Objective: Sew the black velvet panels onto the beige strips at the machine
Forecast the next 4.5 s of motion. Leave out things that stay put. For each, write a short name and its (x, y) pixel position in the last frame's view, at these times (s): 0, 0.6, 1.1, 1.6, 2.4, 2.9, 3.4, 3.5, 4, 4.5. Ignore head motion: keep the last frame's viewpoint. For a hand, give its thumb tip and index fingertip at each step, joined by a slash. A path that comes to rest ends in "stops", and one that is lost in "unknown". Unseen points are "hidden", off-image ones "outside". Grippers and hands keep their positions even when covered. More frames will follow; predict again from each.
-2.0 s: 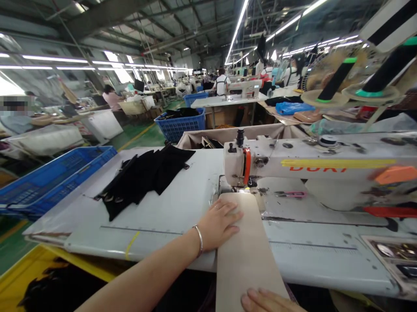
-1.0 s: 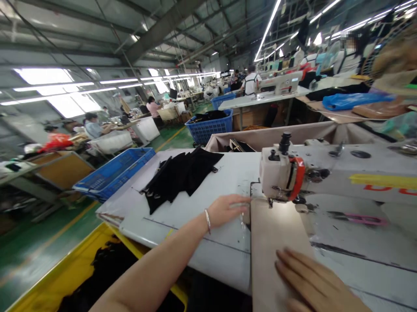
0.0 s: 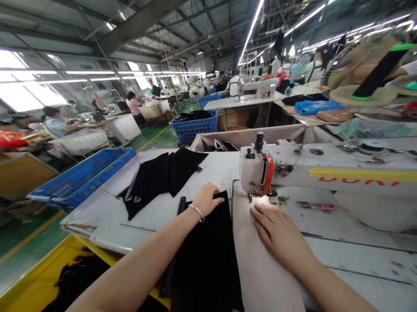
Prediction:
beige fabric strip: (261, 262) (277, 272) (279, 276) (278, 276) (275, 252) (277, 257) (271, 238) (269, 230) (265, 209) (263, 201)
black velvet panel with zipper: (205, 250) (230, 259) (235, 260) (234, 256) (231, 237) (231, 237) (229, 223) (229, 216) (230, 199) (228, 185)
left hand: (224, 201)/(222, 196) (246, 205)/(247, 205) (246, 201)/(248, 203) (248, 208)/(251, 206) (249, 304)/(262, 270) (244, 296)/(264, 277) (254, 266)/(264, 251) (256, 278)/(265, 265) (250, 252)/(257, 254) (247, 223)/(254, 226)
right hand: (260, 226)/(251, 211) (258, 226)/(253, 209) (256, 226)/(253, 207) (256, 227)/(253, 209) (270, 287)/(262, 261) unknown

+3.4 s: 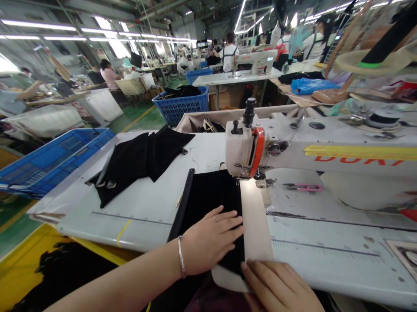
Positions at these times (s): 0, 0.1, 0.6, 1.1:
beige fabric strip: (255, 221) (253, 213) (250, 192) (249, 184)
black velvet panel with zipper: (210, 208) (210, 201) (212, 183) (212, 168)
left hand: (235, 249)/(247, 233) (236, 260)/(246, 248) (231, 235)/(240, 236) (231, 206)/(238, 208)
right hand: (254, 282)/(243, 266) (254, 278)/(242, 262) (250, 248)/(241, 230) (245, 223)/(240, 208)

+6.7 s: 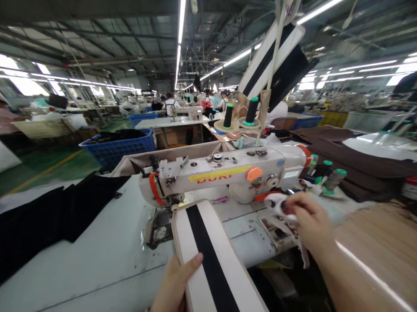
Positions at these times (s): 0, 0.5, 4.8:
stack of beige strips with black stripe: (208, 257) (204, 255) (221, 216)
pink thread snips: (220, 200) (223, 201) (264, 227)
left hand: (204, 252)/(201, 243) (199, 253)/(197, 246) (166, 241)/(168, 226)

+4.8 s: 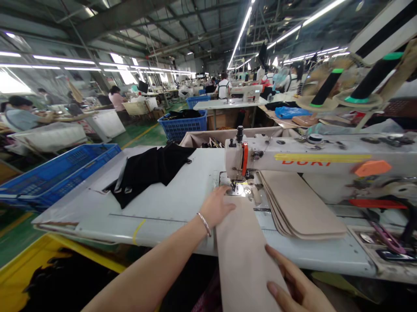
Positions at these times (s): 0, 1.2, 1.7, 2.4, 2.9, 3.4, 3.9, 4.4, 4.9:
black velvet panel with zipper: (138, 173) (138, 173) (138, 173) (138, 173) (135, 166) (135, 165) (135, 164) (200, 216) (212, 233)
beige fabric strip: (244, 256) (238, 230) (240, 225) (237, 220) (238, 223) (238, 223) (237, 223) (241, 233) (250, 238)
left hand: (235, 207)/(234, 196) (234, 206)/(240, 197) (236, 208)/(240, 198) (152, 179)/(154, 175) (146, 180)/(153, 175) (152, 179)/(150, 177) (155, 167)/(151, 165) (207, 197)/(209, 194) (226, 193)/(226, 190)

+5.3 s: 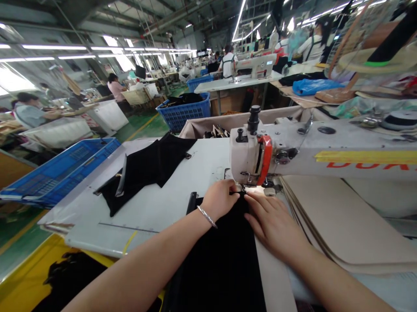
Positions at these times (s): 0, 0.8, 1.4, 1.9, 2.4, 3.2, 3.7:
black velvet panel with zipper: (222, 253) (220, 249) (219, 245) (219, 244) (218, 210) (216, 180) (217, 164)
beige fabric strip: (270, 262) (271, 262) (269, 247) (270, 248) (265, 224) (257, 194) (256, 190)
left hand: (237, 195)/(236, 195) (239, 205)/(244, 198) outside/(244, 306) (242, 271)/(255, 241) (248, 278)/(259, 260) (240, 224)/(248, 222) (238, 197)/(244, 197)
right hand: (249, 217)/(245, 198) (249, 215)/(246, 198) outside/(261, 292) unknown

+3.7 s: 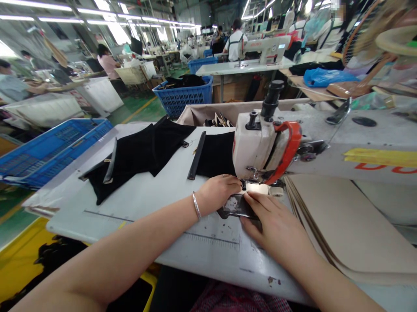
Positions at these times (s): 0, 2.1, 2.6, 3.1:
black velvet panel with zipper: (218, 155) hidden (216, 134) (217, 139)
beige fabric strip: (257, 185) hidden (231, 159) (231, 162)
pink thread snips: hidden outside (404, 270) (307, 251)
right hand: (247, 217)/(246, 196) outside unknown

